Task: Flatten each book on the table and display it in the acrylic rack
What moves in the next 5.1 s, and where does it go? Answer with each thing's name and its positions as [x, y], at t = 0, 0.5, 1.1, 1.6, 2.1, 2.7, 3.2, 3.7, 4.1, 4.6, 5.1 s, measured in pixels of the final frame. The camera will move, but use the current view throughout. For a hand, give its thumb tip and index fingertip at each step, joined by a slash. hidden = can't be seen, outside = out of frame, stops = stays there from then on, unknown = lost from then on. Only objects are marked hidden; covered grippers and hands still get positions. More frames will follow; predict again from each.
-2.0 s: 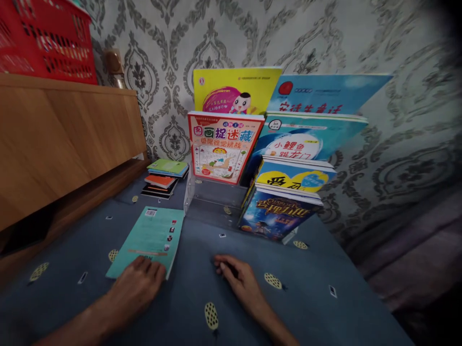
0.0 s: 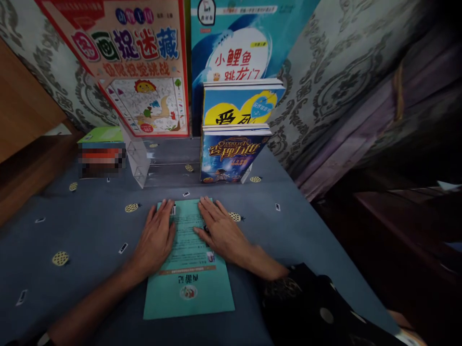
left hand: [174, 222]/[176, 200] [190, 229]/[187, 203] [206, 244]/[218, 221] [211, 263]/[225, 245] [174, 226]/[174, 204] [177, 222]/[175, 203] [205, 218]/[205, 201] [214, 216]/[216, 199] [215, 222]/[218, 204] [219, 240]/[222, 217] [220, 268]/[225, 240]
right hand: [193, 229]/[192, 203] [210, 210]/[202, 195] [212, 207]/[203, 194] [209, 213]/[198, 199] [205, 219]/[196, 204] [210, 215]/[203, 205] [218, 209]/[207, 198] [222, 208]/[209, 198] [223, 216]/[210, 206] [227, 231]/[214, 222] [234, 259]/[217, 247]

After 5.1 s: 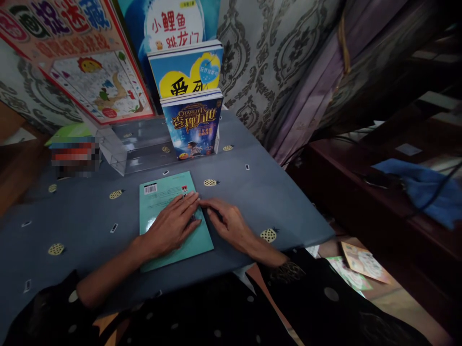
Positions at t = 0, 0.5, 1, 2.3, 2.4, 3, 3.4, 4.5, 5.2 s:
teal Journey to the West paperback: [172, 217] [170, 218] [168, 217] [169, 239] [168, 245] [155, 214] [154, 182] [172, 208] [175, 210]
left hand: [200, 221]/[203, 200] [206, 256]/[211, 227] [197, 281]/[207, 257] [143, 290]/[167, 275] [133, 301]/[163, 286] [91, 222]/[81, 188] [92, 156]/[109, 149] [143, 182]/[142, 176] [149, 190]/[150, 180]
right hand: [208, 210]/[193, 204] [216, 240]/[198, 232] [218, 261]/[199, 251] [184, 206]/[180, 192] [188, 213]/[183, 197] [198, 212]/[187, 201] [184, 186]/[174, 187] [194, 193]/[191, 186] [194, 193]/[187, 187]

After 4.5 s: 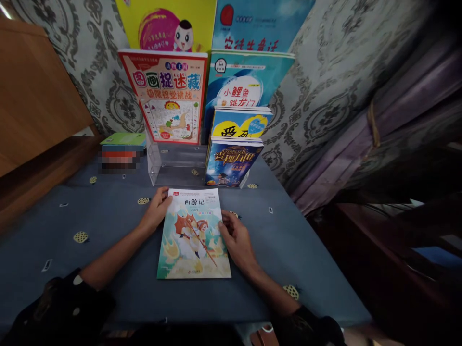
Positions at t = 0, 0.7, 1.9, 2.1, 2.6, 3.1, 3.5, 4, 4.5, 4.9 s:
teal Journey to the West paperback: [193, 230] [194, 232] [192, 235] [192, 234] [193, 233] [193, 231] [194, 230] [192, 233] [191, 233] [189, 217]
left hand: [174, 196]/[173, 191] [174, 205]/[176, 195] [213, 203]/[219, 196] [214, 204]/[220, 196] [214, 209]/[221, 203] [215, 218]/[221, 211] [215, 232]/[223, 224] [214, 255]/[227, 245] [213, 259]/[226, 246] [217, 237]/[222, 223]
right hand: [219, 222]/[216, 213] [218, 221]/[211, 212] [218, 221]/[209, 209] [218, 221]/[209, 210] [218, 224]/[210, 211] [220, 230]/[210, 218] [224, 243]/[213, 230] [229, 269]/[215, 251] [212, 284]/[211, 256] [217, 254]/[212, 232]

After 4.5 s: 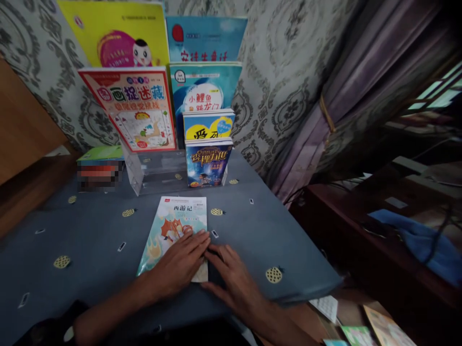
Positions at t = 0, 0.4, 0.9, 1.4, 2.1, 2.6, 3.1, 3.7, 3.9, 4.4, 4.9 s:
teal Journey to the West paperback: [178, 235] [175, 221] [177, 220] [176, 221] [177, 221] [176, 219] [176, 217] [176, 217] [175, 218] [174, 215] [176, 218]
left hand: [201, 257]/[212, 242] [203, 236]/[207, 221] [198, 214]/[204, 205] [177, 199]/[183, 192] [172, 200]/[179, 193] [189, 201]/[199, 194] [191, 230]/[205, 225] [165, 272]/[193, 252] [146, 277]/[170, 252] [140, 273]/[161, 258] [139, 271]/[161, 249]
right hand: [203, 282]/[198, 254] [205, 252]/[198, 231] [206, 252]/[198, 229] [207, 251]/[198, 229] [206, 251]/[198, 229] [203, 251]/[197, 229] [203, 250]/[201, 220] [204, 251]/[199, 230] [198, 258]/[193, 236] [143, 261]/[139, 234] [164, 217]/[163, 200]

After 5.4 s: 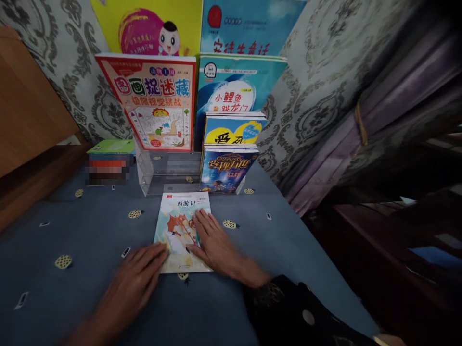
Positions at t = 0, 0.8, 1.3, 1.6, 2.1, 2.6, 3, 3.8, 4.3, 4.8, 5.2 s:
teal Journey to the West paperback: [185, 230] [185, 230] [186, 234] [191, 236] [194, 251] [189, 264] stops
left hand: [156, 267]/[173, 250] [161, 200]/[159, 196] [165, 200]/[166, 201] [166, 196]/[178, 203] [172, 208]/[188, 216] unknown
right hand: [186, 247]/[189, 217] [191, 244]/[199, 219] [197, 242]/[206, 212] [204, 229]/[215, 207] [217, 214]/[197, 214] [213, 220]/[204, 222] stops

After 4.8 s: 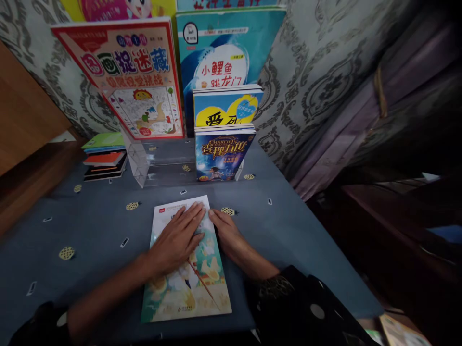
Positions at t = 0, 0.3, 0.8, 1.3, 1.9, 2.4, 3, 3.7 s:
teal Journey to the West paperback: [184, 254] [185, 253] [188, 246] [185, 251] [184, 250] [183, 257] [185, 259] [192, 266]
left hand: [203, 234]/[208, 210] [167, 224]/[161, 202] [153, 201]/[168, 202] [152, 202]/[169, 206] [150, 204]/[159, 201] [149, 214]/[161, 205] [170, 230]/[165, 207] [176, 223]/[176, 209]
right hand: [206, 210]/[201, 212] [206, 209]/[199, 213] [213, 206]/[207, 205] [205, 206]/[198, 204] [205, 207]/[199, 206] [203, 207]/[196, 207] [213, 198]/[201, 202] [210, 198]/[196, 205]

